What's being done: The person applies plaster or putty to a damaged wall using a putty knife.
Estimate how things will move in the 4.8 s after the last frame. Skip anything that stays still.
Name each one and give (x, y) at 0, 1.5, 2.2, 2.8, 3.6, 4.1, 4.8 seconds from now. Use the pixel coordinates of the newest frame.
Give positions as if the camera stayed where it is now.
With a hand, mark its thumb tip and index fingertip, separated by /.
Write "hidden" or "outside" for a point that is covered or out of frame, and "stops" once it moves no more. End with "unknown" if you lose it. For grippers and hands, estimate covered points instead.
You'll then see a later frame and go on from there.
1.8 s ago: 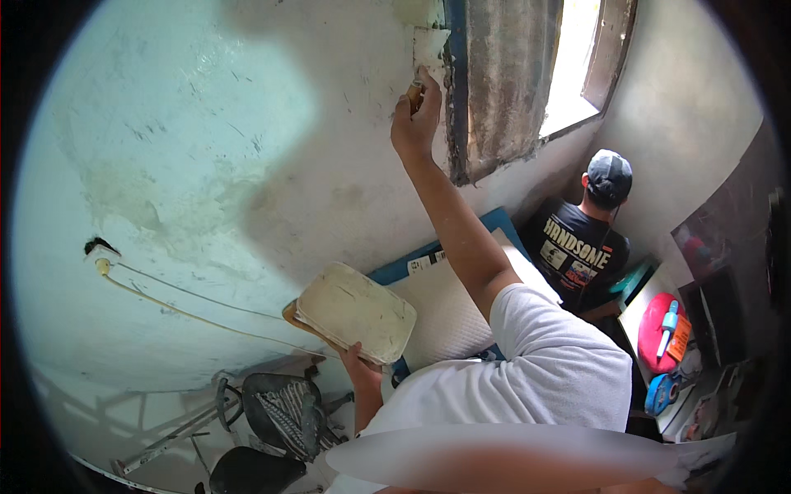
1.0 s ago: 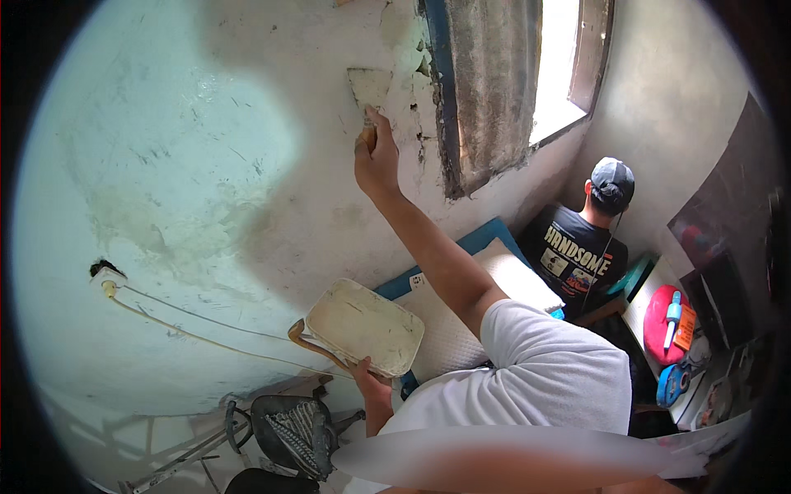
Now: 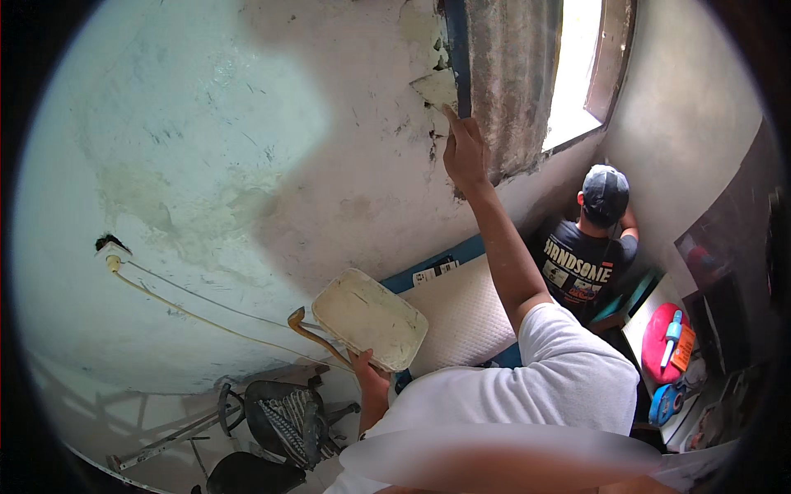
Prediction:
putty knife with wooden handle: (444, 103) (396, 79) (380, 97) (450, 283) (438, 350) (431, 338) (457, 113)
rectangular plastic putty tub: (370, 319) (368, 319) (368, 316) (365, 299) (392, 321) (373, 311) (376, 315)
left hand: (372, 354)/(357, 330) (365, 354)/(355, 328) (362, 349)/(356, 325) (351, 333)/(347, 308) (374, 336)/(362, 322) (367, 326)/(354, 318) (356, 334)/(353, 327)
right hand: (454, 135)/(447, 109) (373, 101)/(400, 82) (350, 116)/(379, 96) (465, 298)/(453, 280) (464, 347)/(446, 337) (451, 339)/(439, 333) (451, 146)/(455, 124)

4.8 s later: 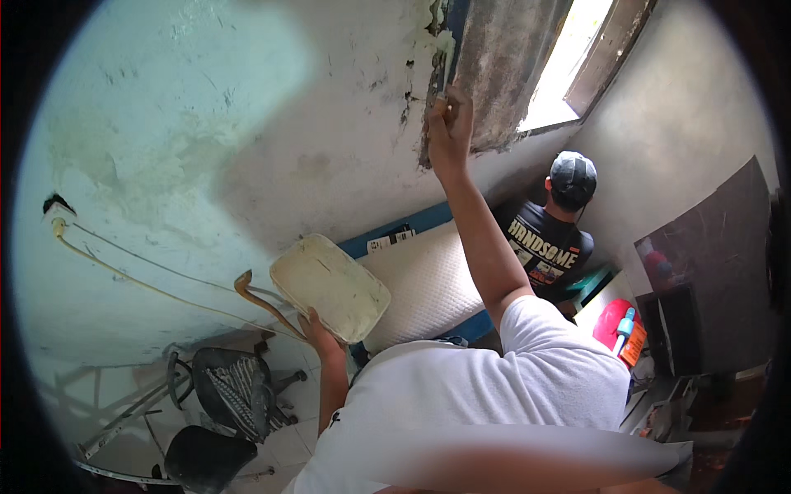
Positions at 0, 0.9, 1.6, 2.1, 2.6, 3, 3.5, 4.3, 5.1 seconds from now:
putty knife with wooden handle: (445, 80) (416, 82) (418, 92) (404, 84) (450, 74) (420, 38) (435, 41) (457, 42) (454, 27)
rectangular plastic putty tub: (330, 288) (332, 283) (341, 283) (342, 281) (338, 293) (330, 291) (311, 291) (319, 284) (315, 282)
left hand: (310, 308)/(305, 299) (314, 303)/(309, 298) (320, 301)/(319, 295) (323, 300)/(318, 291) (314, 314)/(313, 303) (306, 306)/(306, 294) (284, 307)/(286, 295) (293, 299)/(296, 287) (289, 295)/(293, 286)
right hand: (433, 113)/(441, 91) (421, 110)/(420, 90) (425, 124)/(422, 101) (409, 114)/(407, 93) (450, 94)/(454, 80) (399, 50)/(419, 44) (413, 52)/(432, 43) (448, 45)/(456, 40) (456, 32)/(453, 38)

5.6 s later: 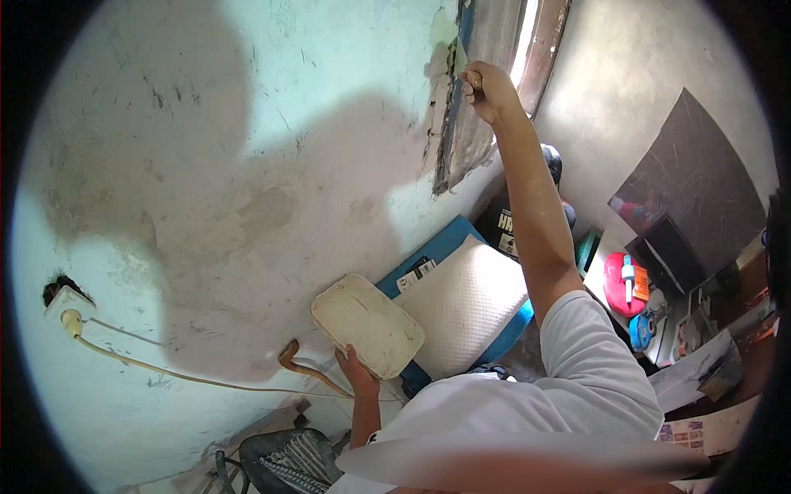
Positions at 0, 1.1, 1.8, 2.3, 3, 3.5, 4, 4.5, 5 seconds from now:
putty knife with wooden handle: (462, 67) (413, 72) (450, 88) (398, 97) (460, 241) (458, 276) (455, 297) (445, 318) (445, 281)
rectangular plastic putty tub: (367, 325) (369, 328) (367, 333) (369, 327) (370, 303) (391, 289) (402, 302) (393, 315) (384, 322)
left hand: (350, 345)/(341, 337) (348, 347)/(345, 338) (346, 354)/(342, 344) (349, 347)/(345, 337) (340, 328)/(341, 315) (366, 313)/(360, 300) (389, 324)/(377, 320) (390, 329)/(371, 333) (387, 343)/(365, 348)
right hand: (468, 62)/(470, 70) (383, 83)/(407, 70) (435, 93)/(436, 89) (373, 113)/(389, 95) (483, 248)/(463, 237) (476, 272)/(460, 265) (471, 282)/(462, 283) (459, 302)/(453, 308) (468, 269)/(456, 272)

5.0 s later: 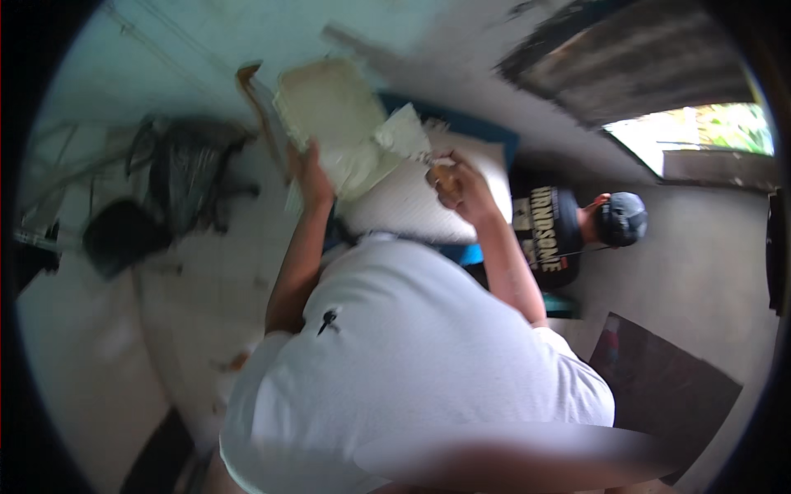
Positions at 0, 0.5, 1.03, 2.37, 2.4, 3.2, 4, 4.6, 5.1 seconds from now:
putty knife with wooden handle: (418, 149) (585, 36) (590, 15) (548, 46) (545, 51) (432, 163) (420, 177) (578, 48) outside
rectangular plastic putty tub: (336, 123) (366, 141) (365, 148) (366, 147) (367, 148) (343, 99) (326, 115) (349, 113) (373, 121)
left hand: (313, 139)/(301, 128) (331, 151)/(330, 141) (333, 158)/(330, 147) (333, 157)/(334, 148) (334, 156)/(335, 148) (298, 125)/(304, 106) (280, 136)/(289, 120) (302, 138)/(317, 121) (329, 137)/(339, 124)
right hand: (448, 166)/(436, 156) (585, 72)/(588, 48) (601, 52)/(596, 28) (552, 76)/(555, 51) (548, 82)/(552, 57) (455, 181)/(443, 169) (449, 191)/(431, 180) (582, 89)/(582, 58) (565, 31)/(575, 3)

